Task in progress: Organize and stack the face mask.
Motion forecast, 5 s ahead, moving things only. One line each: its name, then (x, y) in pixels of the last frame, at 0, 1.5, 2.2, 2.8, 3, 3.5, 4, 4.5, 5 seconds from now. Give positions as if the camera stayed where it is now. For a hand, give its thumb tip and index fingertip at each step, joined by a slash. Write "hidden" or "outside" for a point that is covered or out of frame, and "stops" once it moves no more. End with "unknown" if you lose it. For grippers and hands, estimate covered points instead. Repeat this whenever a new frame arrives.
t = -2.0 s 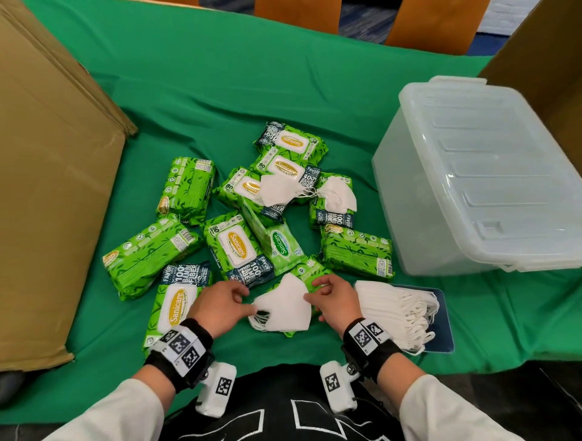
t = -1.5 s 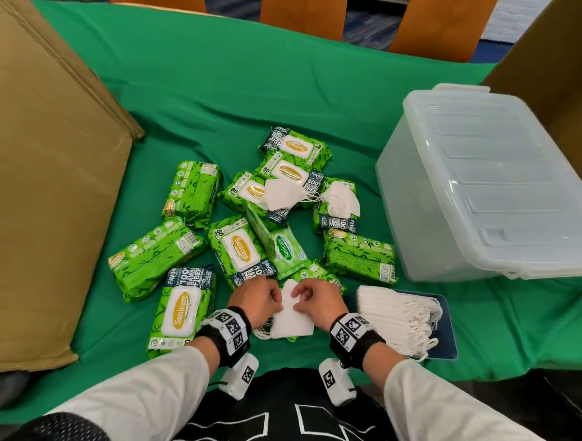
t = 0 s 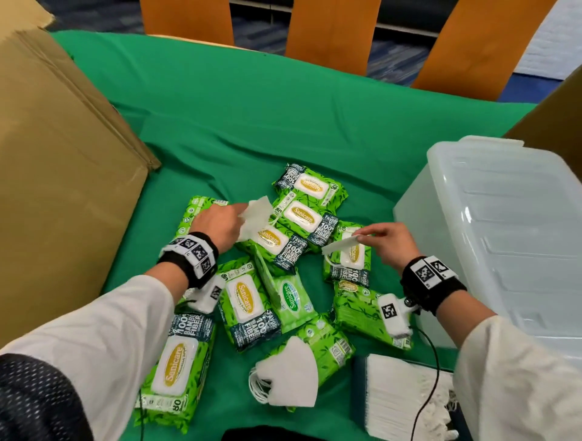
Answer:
white folded face mask: (342, 246) (312, 323) (309, 307) (296, 327) (293, 329) (300, 333) (290, 379) stops
white folded face mask: (256, 217) (225, 224) stops
left hand: (240, 218)/(244, 211) (312, 289)/(309, 282) (298, 292)/(298, 286) (289, 304)/(281, 305) (289, 302)/(281, 305) (286, 339)/(279, 330) (265, 378)/(257, 376) stops
right hand: (355, 237)/(354, 234) (319, 280)/(314, 282) (322, 290)/(319, 289) (314, 309)/(311, 313) (314, 310)/(310, 312) (323, 315)/(320, 317) (313, 363)/(316, 360) stops

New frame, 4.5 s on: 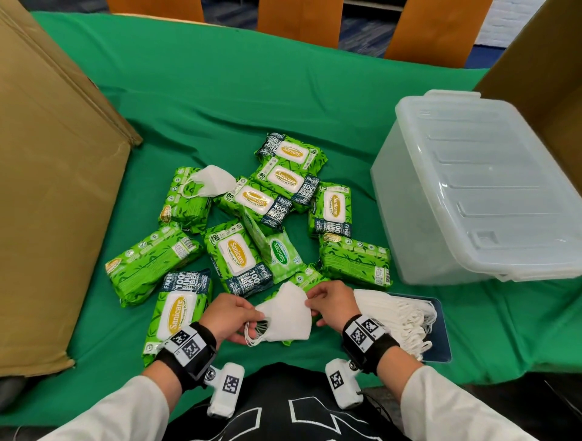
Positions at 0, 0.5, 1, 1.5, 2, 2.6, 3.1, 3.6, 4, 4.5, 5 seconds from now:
white folded face mask: (213, 180) (213, 180) (213, 180) (213, 180) (211, 177) (210, 185) (240, 219) (272, 271) (279, 314) stops
left hand: (263, 316)/(256, 319) (261, 319)/(254, 320) (252, 305)/(242, 304) (275, 308)/(278, 307) (206, 201)/(205, 187) (209, 199)/(208, 199) (236, 215)/(239, 207) (252, 273)/(255, 271) (257, 315)/(253, 316) (257, 318)/(253, 319) (252, 311)/(245, 313)
right hand: (308, 303)/(308, 300) (306, 304)/(308, 302) (302, 298)/(307, 293) (290, 317)/(289, 304) (288, 206)/(288, 208) (257, 189)/(259, 185) (257, 213)/(255, 203) (292, 259)/(291, 264) (298, 293)/(304, 292) (303, 303)/(307, 302) (301, 304)/(308, 301)

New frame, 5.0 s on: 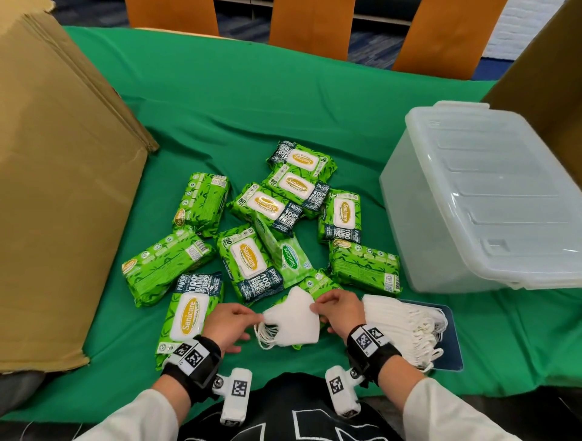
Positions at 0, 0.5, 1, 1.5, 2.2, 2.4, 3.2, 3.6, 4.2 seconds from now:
stack of white face masks: (292, 321) (291, 322) (291, 308) (276, 280) (329, 298) (384, 305) (455, 337) (453, 337) (443, 340)
left hand: (263, 314)/(256, 315) (280, 317)/(274, 309) (288, 310)/(291, 296) (273, 280)/(276, 266) (315, 296)/(324, 285) (375, 298)/(384, 286) (465, 348)/(464, 331) (474, 356)/(469, 342) (457, 355)/(462, 347)
right hand: (311, 308)/(318, 306) (293, 320)/(310, 302) (291, 312)/(295, 295) (285, 284)/(288, 272) (342, 312)/(343, 288) (402, 313)/(408, 306) (460, 332)/(464, 328) (453, 338)/(456, 326) (455, 344)/(460, 343)

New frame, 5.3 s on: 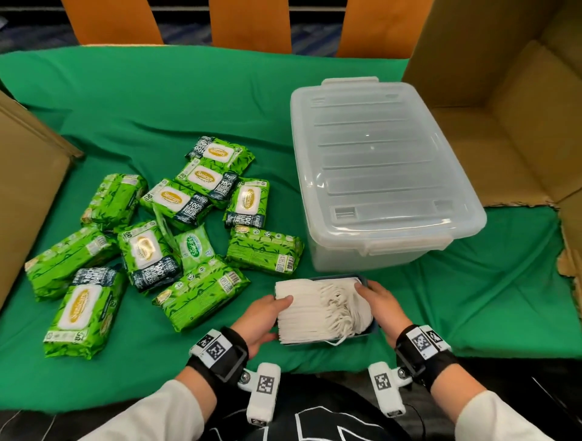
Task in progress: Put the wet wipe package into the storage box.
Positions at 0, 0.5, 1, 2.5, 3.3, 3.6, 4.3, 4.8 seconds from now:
clear plastic storage box: (379, 189) (372, 191) (352, 189) (360, 186) (349, 172) (338, 167) (339, 172) (342, 167)
translucent plastic box lid: (383, 162) (378, 160) (363, 156) (372, 161) (354, 139) (342, 135) (379, 94) (422, 144)
left hand: (293, 296)/(291, 299) (315, 181)/(307, 183) (355, 208)/(344, 213) (277, 118)/(273, 136) (290, 125)/(294, 126) (274, 135)/(280, 142) (282, 179)/(286, 175) (283, 182)/(284, 174)
right hand: (352, 280)/(354, 280) (395, 229)/(397, 227) (441, 194)/(440, 189) (475, 186)/(467, 180) (373, 231)/(381, 225) (366, 218)/(380, 219) (407, 179)/(420, 159) (439, 224)/(453, 199)

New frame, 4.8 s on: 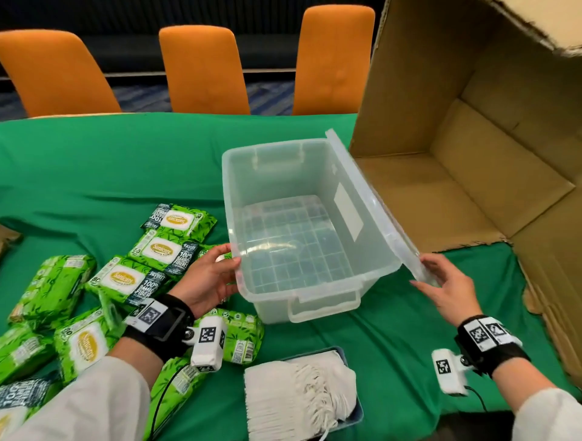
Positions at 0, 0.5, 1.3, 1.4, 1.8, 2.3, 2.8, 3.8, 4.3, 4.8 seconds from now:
clear plastic storage box: (304, 230) (312, 238) (314, 243) (310, 236) stops
green Sanicare wet wipe pack: (232, 335) (232, 335) (232, 335) (232, 335) (232, 335) (217, 330) (201, 337) (197, 269) (267, 178) (291, 204)
green Sanicare wet wipe pack: (173, 391) (173, 391) (173, 391) (173, 391) (173, 391) (178, 391) (134, 381) (128, 314) (124, 278) (124, 292)
left hand: (240, 261)/(243, 250) (243, 272)/(246, 255) (235, 279)/(240, 263) (223, 281)/(228, 268) (155, 340)/(153, 332) (172, 419)/(146, 353) (90, 384)/(118, 346) (74, 323)/(105, 303) (82, 275)/(116, 270) (112, 276)/(117, 271)
right hand: (407, 285)/(415, 259) (420, 299)/(419, 272) (411, 310)/(436, 271) (414, 313)/(445, 271) (300, 308)/(298, 288) (198, 364)/(207, 314) (162, 334)/(189, 307) (172, 266)/(190, 247) (267, 191)/(268, 158) (311, 203)/(299, 189)

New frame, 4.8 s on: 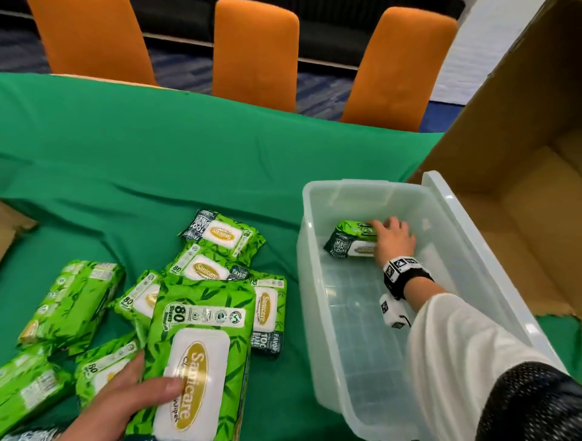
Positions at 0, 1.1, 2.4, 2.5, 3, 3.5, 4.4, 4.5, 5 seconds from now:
green Sanicare wet wipe pack: (195, 368) (318, 268) (366, 262) stops
green Sanicare wet wipe pack: (144, 298) (144, 298) (167, 308) (166, 308) (157, 314) (207, 279) (364, 258) (366, 267) (369, 279)
left hand: (215, 385)/(196, 347) (232, 293)/(223, 259) (162, 308)/(137, 279) (162, 312)/(127, 286) (163, 319)/(145, 271) (186, 331)/(188, 267) (251, 305)/(236, 289) (251, 322)/(233, 307) (274, 337)/(238, 322)
right hand: (383, 245)/(369, 225) (338, 288)/(331, 236) (288, 235)/(287, 217) (238, 261)/(231, 247) (163, 311)/(191, 270) (212, 280)/(216, 258) (374, 273)/(383, 230) (376, 285)/(383, 246) (378, 295)/(381, 261)

